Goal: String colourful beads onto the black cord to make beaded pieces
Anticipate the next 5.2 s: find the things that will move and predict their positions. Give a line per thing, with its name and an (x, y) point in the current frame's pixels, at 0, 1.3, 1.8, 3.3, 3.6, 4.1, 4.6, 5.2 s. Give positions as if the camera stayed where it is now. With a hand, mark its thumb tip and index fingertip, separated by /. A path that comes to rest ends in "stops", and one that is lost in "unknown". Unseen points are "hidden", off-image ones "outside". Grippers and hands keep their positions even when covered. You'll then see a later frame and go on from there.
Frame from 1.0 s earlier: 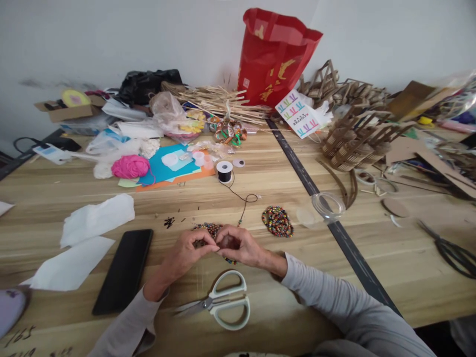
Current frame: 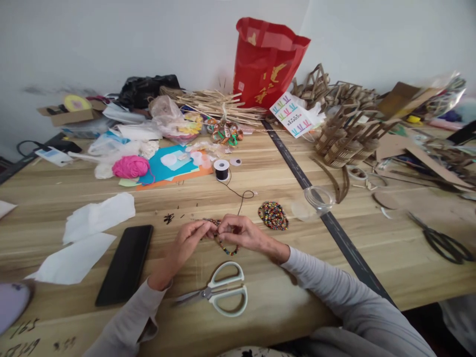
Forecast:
black cord strung with colourful beads: (228, 253) (229, 252) (228, 251) (214, 259) (208, 256) (206, 261) stops
left hand: (213, 225)/(217, 234) (219, 237)/(217, 242) (215, 234)/(214, 238) (220, 240)/(215, 242) (222, 245)/(218, 243) (222, 241)/(218, 242) stops
right hand: (218, 237)/(220, 238) (242, 215)/(240, 217) (238, 221)/(238, 223) (229, 237)/(227, 240) (223, 241)/(223, 242) (222, 240)/(221, 241) (224, 238)/(222, 235) (219, 240)/(220, 243)

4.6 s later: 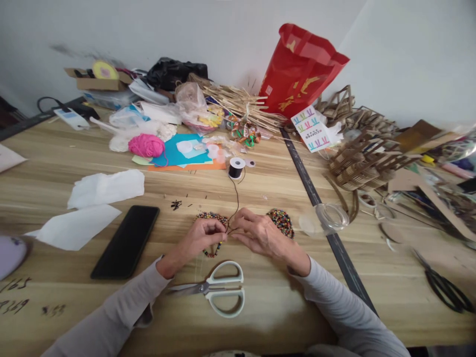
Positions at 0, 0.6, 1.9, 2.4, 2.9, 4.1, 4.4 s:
black cord strung with colourful beads: (211, 255) (212, 253) (217, 252) (224, 247) (229, 253) (222, 257) (222, 257)
left hand: (229, 237)/(224, 239) (229, 236)/(224, 236) (219, 221)/(217, 224) (219, 222)/(216, 226) (226, 232)/(222, 235) (230, 239)/(224, 244) (230, 239)/(225, 244)
right hand: (234, 235)/(231, 232) (228, 236)/(227, 239) (236, 237)/(235, 243) (242, 235)/(237, 241) (245, 237)/(240, 242) (230, 241)/(227, 237) (233, 238)/(229, 241)

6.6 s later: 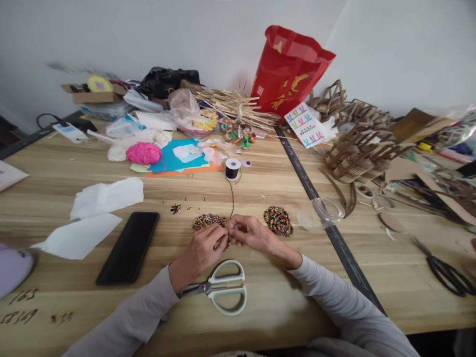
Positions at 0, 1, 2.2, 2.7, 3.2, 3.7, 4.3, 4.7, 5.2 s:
black cord strung with colourful beads: (222, 245) (224, 253) (222, 253) (221, 249) (221, 251) (218, 246) (225, 243) (235, 242) (237, 241)
left hand: (225, 235)/(228, 241) (228, 237)/(227, 242) (229, 234)/(224, 236) (227, 230)/(222, 235) (227, 232)/(221, 234) (226, 232)/(219, 233) (227, 239)/(221, 237) (227, 239)/(228, 244) (227, 237)/(229, 245)
right hand: (227, 233)/(231, 235) (231, 234)/(231, 237) (227, 230)/(228, 234) (227, 228)/(229, 232) (225, 233)/(227, 237) (226, 241)/(223, 244) (227, 234)/(229, 238) (230, 233)/(227, 234) (231, 238)/(230, 238)

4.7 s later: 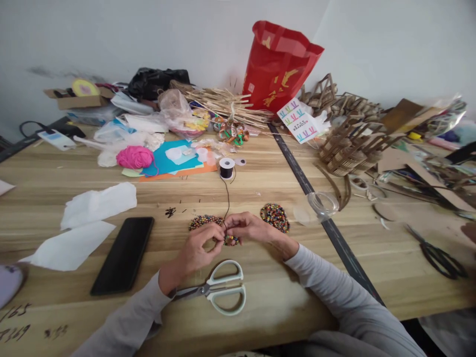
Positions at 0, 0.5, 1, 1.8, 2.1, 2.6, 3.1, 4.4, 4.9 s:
black cord strung with colourful beads: (231, 242) (233, 241) (233, 238) (229, 235) (229, 235) (222, 242) (219, 245) (219, 251) (221, 250)
left hand: (222, 239)/(223, 245) (222, 238)/(225, 246) (222, 235)/(226, 240) (220, 238)/(226, 243) (220, 235)/(223, 240) (221, 233)/(220, 236) (223, 233)/(221, 236) (227, 237)/(221, 240) (228, 241)/(220, 242)

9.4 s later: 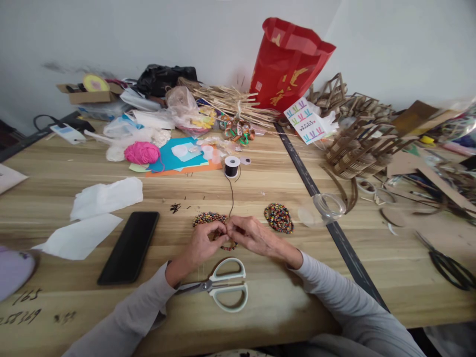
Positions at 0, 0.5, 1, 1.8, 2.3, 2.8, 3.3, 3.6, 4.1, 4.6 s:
left hand: (229, 236)/(228, 239) (228, 230)/(225, 234) (226, 228)/(224, 234) (225, 228)/(225, 235) (227, 227)/(225, 233) (227, 232)/(226, 233) (225, 232)/(228, 234) stops

